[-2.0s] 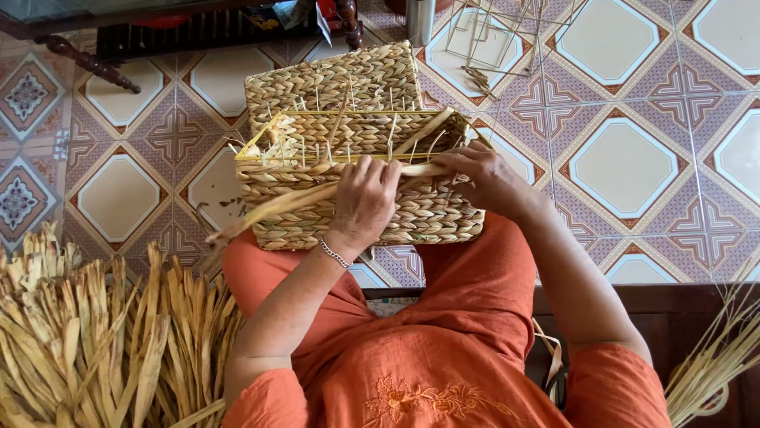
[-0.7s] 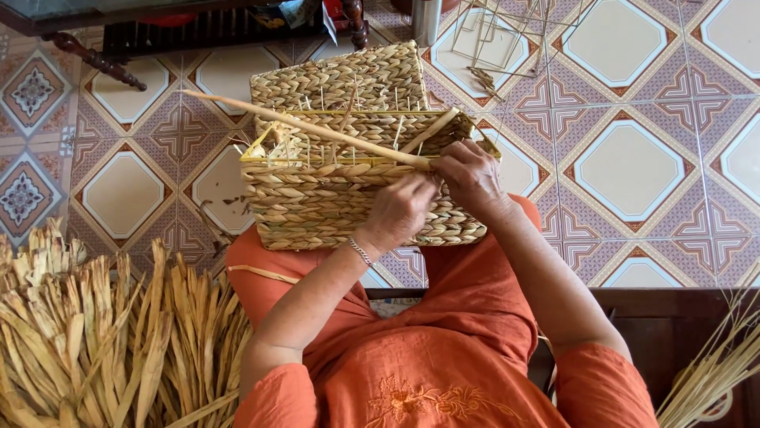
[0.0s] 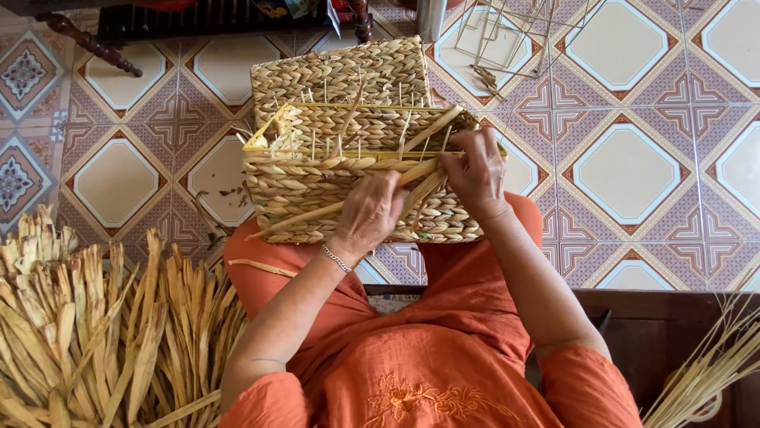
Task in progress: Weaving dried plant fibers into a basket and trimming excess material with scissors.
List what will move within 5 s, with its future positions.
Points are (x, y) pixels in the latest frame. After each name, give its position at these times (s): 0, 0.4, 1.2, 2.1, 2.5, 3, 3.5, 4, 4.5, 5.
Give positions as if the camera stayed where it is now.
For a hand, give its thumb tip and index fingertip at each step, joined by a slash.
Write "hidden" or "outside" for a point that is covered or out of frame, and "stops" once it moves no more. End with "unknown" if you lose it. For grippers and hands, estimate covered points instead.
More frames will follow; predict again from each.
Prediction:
dried fiber strand: (332, 209) (325, 187) (345, 207) (317, 223) (319, 223) (247, 174) (367, 174) (310, 129) (312, 136) (308, 128)
left hand: (404, 192)/(398, 179) (416, 192)/(406, 183) (425, 163)/(425, 142) (389, 187)/(383, 186) (404, 201)/(394, 179) (396, 175)/(393, 165) (405, 139)/(398, 142) (408, 183)/(413, 174) (368, 220)/(373, 213) (343, 151)/(352, 126)
right hand: (442, 150)/(453, 143) (441, 157)/(434, 148) (438, 162)/(441, 153) (422, 156)/(431, 155) (419, 152)/(426, 154) (419, 160)/(419, 156) (426, 157)/(426, 151) (412, 154)/(412, 152) (409, 162)/(411, 157) (411, 163)/(412, 159)

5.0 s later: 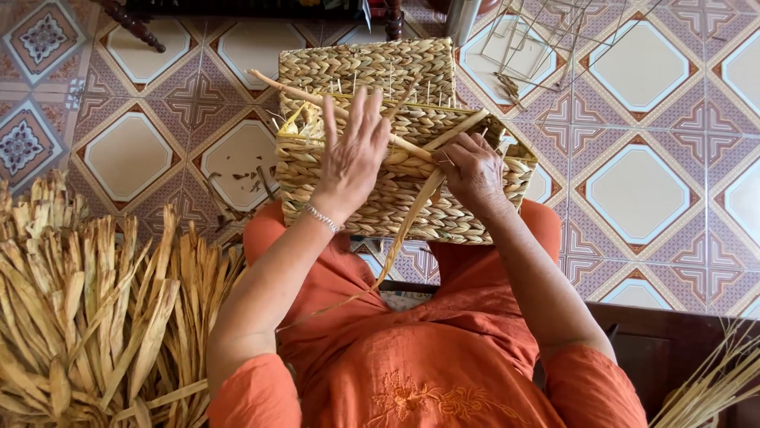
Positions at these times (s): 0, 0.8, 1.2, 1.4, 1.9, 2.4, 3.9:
dried fiber strand: (338, 112) (338, 202) (376, 180) (362, 192) (341, 217) (373, 214) (360, 164)
left hand: (370, 140)/(383, 116) (400, 209)/(420, 194) (368, 168)/(380, 165) (343, 147)/(349, 132) (417, 173)/(412, 178) (359, 77)/(359, 91) (376, 99)/(371, 116)
right hand: (438, 160)/(439, 157) (437, 141)/(451, 136) (441, 183)/(425, 154) (427, 172)/(429, 160) (437, 177)/(434, 150) (433, 185)/(424, 165) (430, 173)/(446, 141)

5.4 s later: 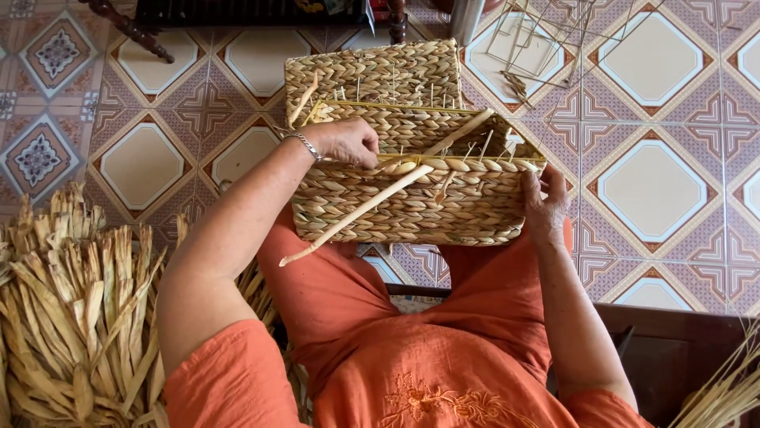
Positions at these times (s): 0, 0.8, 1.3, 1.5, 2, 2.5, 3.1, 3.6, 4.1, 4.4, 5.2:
dried fiber strand: (359, 214) (359, 214) (359, 214) (359, 214) (359, 214) (359, 214) (359, 214) (339, 203) (275, 191) (248, 210) (279, 195)
left hand: (374, 168)/(372, 160) (365, 158)/(372, 164) (392, 119)/(391, 123) (405, 117)/(406, 115) (394, 213)/(400, 193) (318, 171)/(304, 188) (313, 192)/(305, 194) (394, 168)/(391, 157) (401, 180)/(401, 178) (369, 171)/(369, 156) (380, 208)/(369, 198)
right hand: (527, 172)/(536, 166) (527, 172)/(536, 165) (527, 171)/(533, 168) (527, 171)/(531, 168) (531, 167)/(538, 163) (532, 160)/(528, 161) (507, 141)/(521, 123) (398, 166)/(398, 160) (395, 156)/(391, 149) (396, 159)/(391, 157) (385, 151)/(384, 148)

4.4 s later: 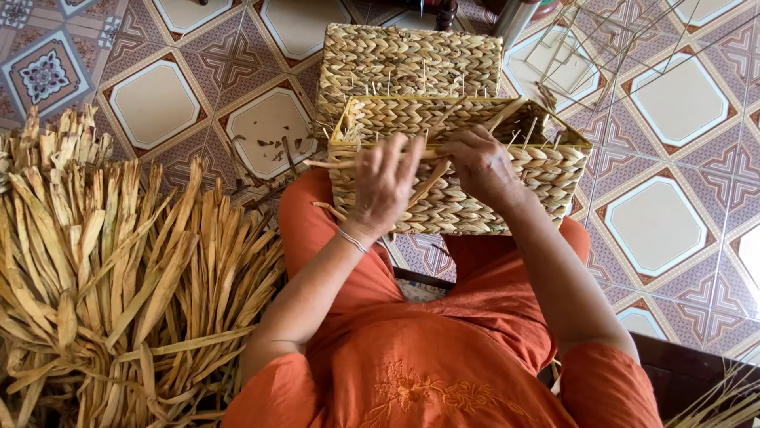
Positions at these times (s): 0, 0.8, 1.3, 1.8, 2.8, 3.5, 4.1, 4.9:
dried fiber strand: (356, 163) (377, 157) (350, 166) (413, 212) (394, 190) (380, 158) (434, 145) (406, 124)
left hand: (416, 156)/(422, 140) (413, 196)/(404, 184) (419, 160)/(422, 148) (422, 174)/(422, 184) (387, 172)/(381, 176) (417, 155)/(420, 141) (424, 151)/(422, 150) (420, 158)/(419, 164)
right hand: (447, 149)/(442, 146) (436, 139)/(438, 136) (440, 146)/(442, 144) (432, 143)/(433, 139) (434, 140)/(443, 147) (432, 162)/(426, 149) (443, 148)/(448, 144) (439, 138)/(441, 138)

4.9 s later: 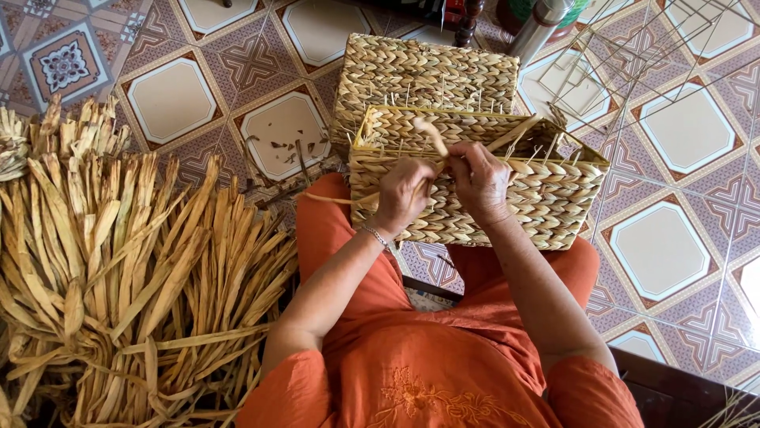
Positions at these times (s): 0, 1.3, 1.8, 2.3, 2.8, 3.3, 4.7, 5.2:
dried fiber strand: (432, 136) (417, 173) (417, 168) (402, 174) (396, 157) (378, 126) (401, 187) (400, 188)
left hand: (430, 170)/(429, 176) (406, 191)/(406, 167) (397, 177)/(401, 167) (387, 186)/(387, 172) (384, 161)/(372, 157) (414, 158)/(418, 147) (389, 171)/(383, 174) (357, 169)/(350, 170)
right hand: (452, 152)/(453, 152) (435, 149)/(469, 120) (434, 159)/(431, 153) (419, 157)/(422, 155) (434, 167)/(428, 144) (437, 153)/(433, 146) (424, 152)/(435, 158) (425, 148)/(438, 133)

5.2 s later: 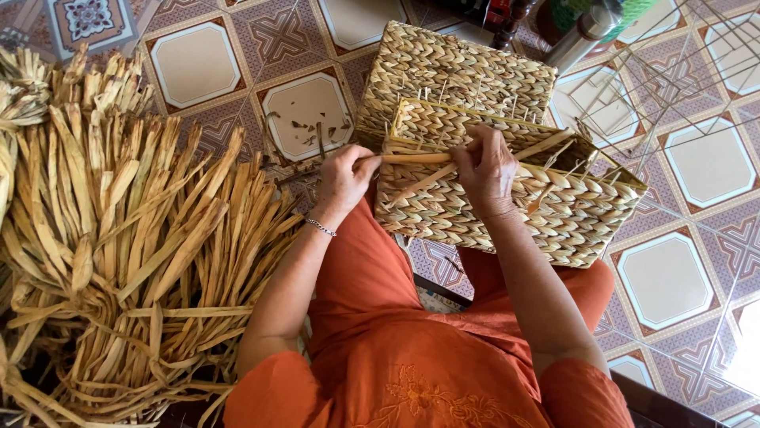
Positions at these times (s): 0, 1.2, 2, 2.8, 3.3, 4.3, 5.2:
dried fiber strand: (422, 184) (419, 141) (408, 187) (401, 197) (400, 198) (438, 167) (397, 103)
dried fiber strand: hidden hidden hidden (225, 167) (282, 115) (338, 163) (330, 173)
left hand: (378, 158)/(371, 158) (439, 170)/(433, 173) (399, 165)/(386, 166) (268, 160)/(262, 162) (287, 106)/(288, 117) (445, 159)/(437, 154) (417, 154)/(417, 151)
right hand: (454, 147)/(470, 133) (449, 148)/(448, 145) (444, 148)/(445, 152) (457, 151)/(462, 156) (450, 151)/(450, 151) (452, 145)/(458, 149) (439, 150)/(443, 148)

